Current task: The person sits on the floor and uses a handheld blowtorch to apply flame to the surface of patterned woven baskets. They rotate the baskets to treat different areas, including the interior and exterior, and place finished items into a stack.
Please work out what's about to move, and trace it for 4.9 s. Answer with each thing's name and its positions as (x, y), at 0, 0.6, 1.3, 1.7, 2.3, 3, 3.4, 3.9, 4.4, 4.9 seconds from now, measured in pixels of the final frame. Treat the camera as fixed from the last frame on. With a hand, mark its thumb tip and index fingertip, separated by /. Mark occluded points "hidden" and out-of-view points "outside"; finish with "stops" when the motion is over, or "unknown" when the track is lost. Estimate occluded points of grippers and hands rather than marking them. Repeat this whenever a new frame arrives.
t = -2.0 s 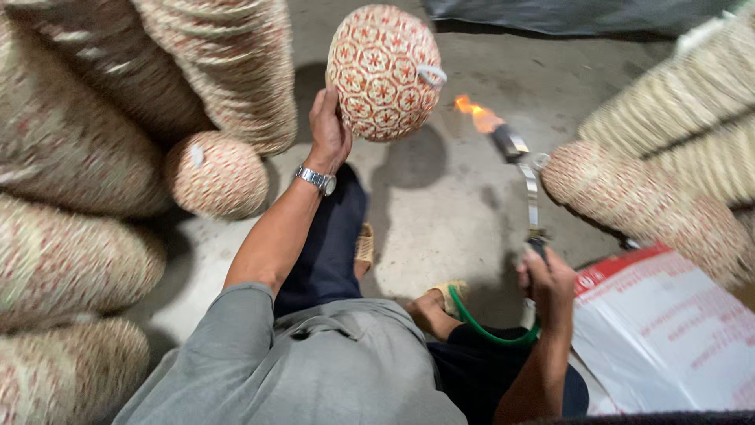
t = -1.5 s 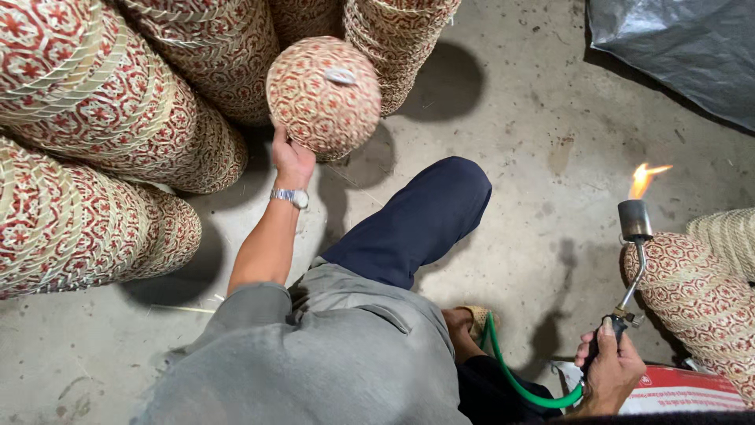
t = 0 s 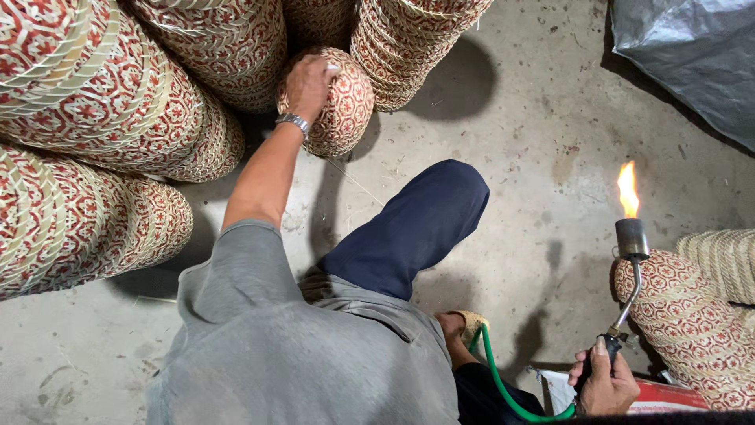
gas blowtorch with green hose: (631, 301) (640, 291) (628, 299) (615, 286) (601, 234) (565, 210) (563, 208) (570, 211) (581, 209) (600, 216)
nested stack of red-patterned woven baskets: (669, 301) (669, 301) (669, 301) (669, 301) (669, 301) (669, 301) (676, 298) (706, 277) (663, 249) (586, 235)
left hand: (339, 71)/(325, 73) (352, 119)/(327, 48) (560, 325)/(573, 292) (564, 312)/(565, 307) (567, 263)/(565, 260) (544, 232)/(534, 231) (544, 230)/(533, 229) (553, 233)/(542, 233) (560, 235)/(554, 234) (575, 251)/(571, 246)
right hand: (600, 343)/(588, 348) (605, 334)/(592, 338) (553, 318)/(569, 313) (542, 325)/(569, 317) (692, 381)/(691, 386) (727, 357)/(740, 371) (705, 335)/(730, 371) (700, 298)/(711, 312) (629, 271)/(632, 272) (536, 264)/(539, 264)

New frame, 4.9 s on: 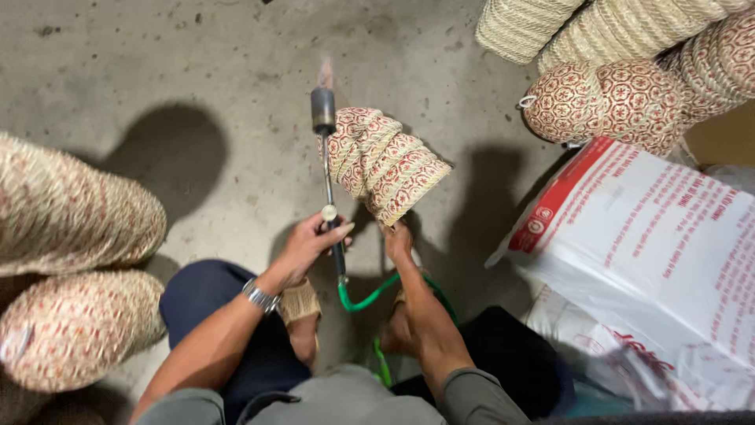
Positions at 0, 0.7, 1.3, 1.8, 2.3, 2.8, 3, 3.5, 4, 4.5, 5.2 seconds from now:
gas blowtorch with green hose: (328, 183) (466, 236) (433, 229) (446, 231) (499, 244) (531, 281) (490, 295) (476, 279) (472, 279) (457, 274) (450, 269)
nested stack of red-patterned woven baskets: (383, 159) (349, 260) (346, 231) (352, 224) outside stops
red-patterned woven basket: hidden hidden hidden (400, 282) (433, 301) (377, 224) (349, 197) (323, 199) (315, 191) (316, 177) (336, 190)
left hand: (344, 230)/(344, 224) (420, 311)/(416, 278) (384, 259)/(378, 229) (374, 238)/(376, 214) (407, 336)/(387, 287) (322, 248)/(303, 222) (290, 230)/(272, 190) (259, 223)/(239, 183) (255, 228)/(241, 186) (265, 219)/(252, 187) (288, 228)/(277, 196)
right hand: (382, 222)/(386, 216) (438, 290)/(441, 283) (392, 263)/(401, 251) (405, 270)/(418, 256) (434, 293)/(449, 274) (515, 335)/(515, 351) (501, 352)/(510, 370) (489, 336)/(503, 345) (479, 329)/(497, 342) (468, 321)/(487, 334) (460, 327)/(476, 342)

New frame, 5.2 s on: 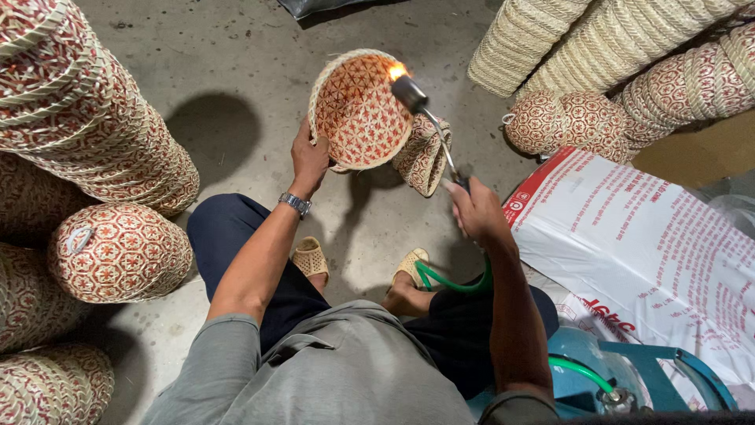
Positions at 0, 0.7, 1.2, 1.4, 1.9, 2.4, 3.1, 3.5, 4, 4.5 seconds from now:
gas blowtorch with green hose: (444, 144) (408, 136) (419, 136) (436, 139) (434, 144) (423, 157) (457, 138) (471, 132) (426, 162) (401, 163)
red-patterned woven basket: (361, 110) (339, 122) (335, 126) (334, 127) (334, 128) (331, 117) (383, 155) (401, 191) (376, 159) (363, 149)
left hand: (322, 135)/(317, 110) (301, 138)/(291, 101) (296, 133)/(289, 97) (289, 129)/(286, 93) (289, 134)/(282, 109) (315, 155)/(308, 149) (367, 198)/(358, 186) (341, 171)/(336, 156) (337, 175)/(339, 169) (330, 168)/(329, 160)
right hand: (449, 185)/(458, 205) (430, 173)/(446, 182) (441, 171)/(457, 182) (447, 170)/(464, 182) (451, 182)/(466, 200) (433, 194)/(439, 209) (424, 175)/(438, 186) (447, 181)/(465, 186) (444, 205)/(446, 210) (414, 201)/(423, 203)

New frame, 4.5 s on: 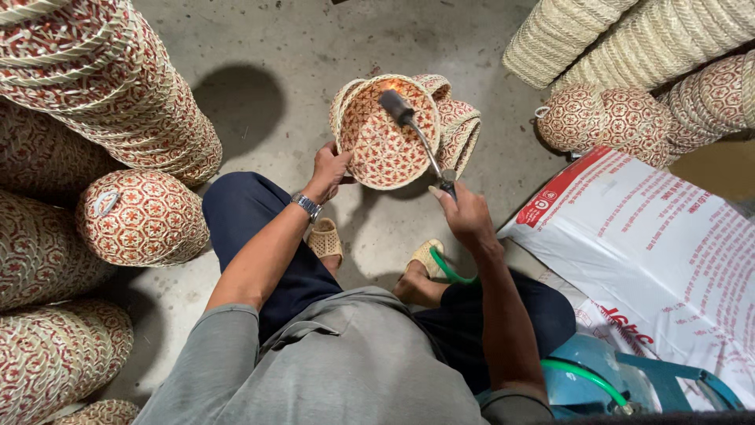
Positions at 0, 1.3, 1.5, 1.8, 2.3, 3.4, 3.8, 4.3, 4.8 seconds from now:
gas blowtorch with green hose: (427, 150) (433, 128) (417, 139) (415, 152) (422, 144) (449, 152) (462, 155) (475, 161) (479, 165)
red-patterned woven basket: (387, 132) (381, 103) (381, 98) (370, 88) (361, 71) (348, 65) (358, 80) (358, 94) (359, 95)
left hand: (352, 150)/(352, 142) (357, 144)/(341, 123) (357, 144)/(337, 119) (345, 135)/(324, 111) (340, 128)/(313, 103) (318, 109)/(305, 101) (315, 92)/(308, 88) (311, 74)/(312, 71) (317, 55)/(320, 44)
right hand: (437, 190)/(446, 193) (441, 171)/(450, 174) (433, 174)/(443, 179) (432, 185)/(444, 187) (434, 180)/(446, 186) (465, 192)/(471, 209) (479, 194)/(485, 215) (494, 196)/(497, 219) (501, 203)/(504, 226)

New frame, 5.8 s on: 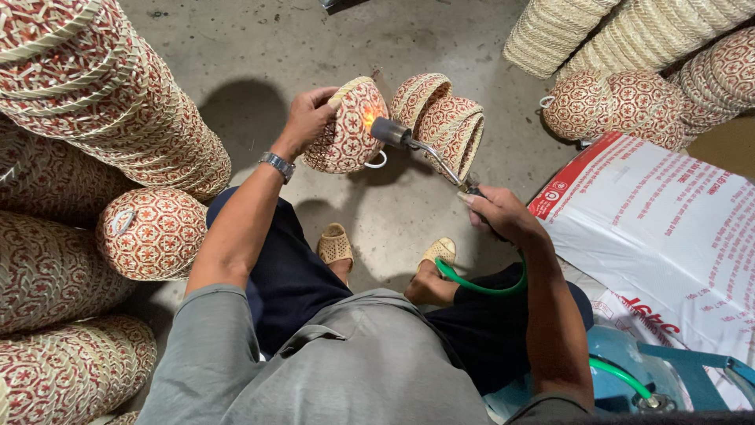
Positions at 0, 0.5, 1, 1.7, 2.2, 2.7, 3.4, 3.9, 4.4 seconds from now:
gas blowtorch with green hose: (439, 162) (461, 148) (460, 147) (453, 154) (451, 152) (434, 175) (450, 139) (423, 137) (453, 159)
red-patterned woven basket: (344, 125) (336, 111) (332, 115) (332, 92) (333, 92) (322, 83) (336, 88) (348, 108) (337, 103)
left hand: (337, 102)/(343, 92) (291, 80)/(303, 88) (280, 80)/(291, 83) (271, 98)/(286, 84) (279, 96)/(288, 90) (268, 95)/(279, 82) (295, 93)/(302, 98) (314, 111)/(322, 110) (286, 106)/(292, 99)
right hand: (470, 197)/(478, 218) (480, 184)/(490, 207) (487, 186)/(497, 208) (481, 195)/(486, 215) (478, 191)/(485, 211) (460, 205)/(471, 226) (474, 183)/(481, 205) (450, 175)/(460, 191) (479, 192)/(485, 208)

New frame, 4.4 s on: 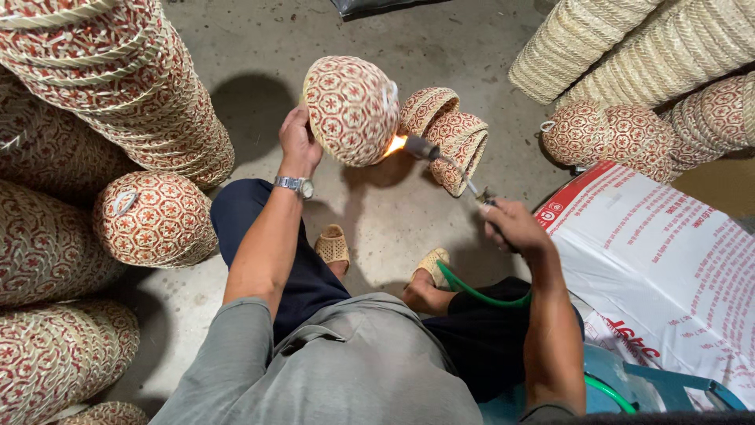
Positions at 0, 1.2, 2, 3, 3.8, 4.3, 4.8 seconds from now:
gas blowtorch with green hose: (462, 175) (486, 144) (471, 139) (550, 125) (538, 112) (485, 140) (466, 167)
red-patterned woven basket: (350, 110) (174, 166) (141, 218) (133, 230) stops
red-patterned woven basket: (367, 142) (367, 142) (367, 142) (367, 142) (360, 134) (371, 145) (379, 126)
left hand: (302, 107)/(309, 101) (104, 226)/(93, 207) (93, 278)/(89, 279) (312, 137)/(301, 107) (345, 147)/(335, 142) (361, 174)/(350, 168) (359, 166)/(349, 145)
right hand: (484, 209)/(489, 225) (494, 179)/(496, 193) (482, 178)/(485, 193) (537, 161)/(537, 176) (524, 149)/(524, 163) (488, 176)/(486, 182) (477, 205)/(478, 216)

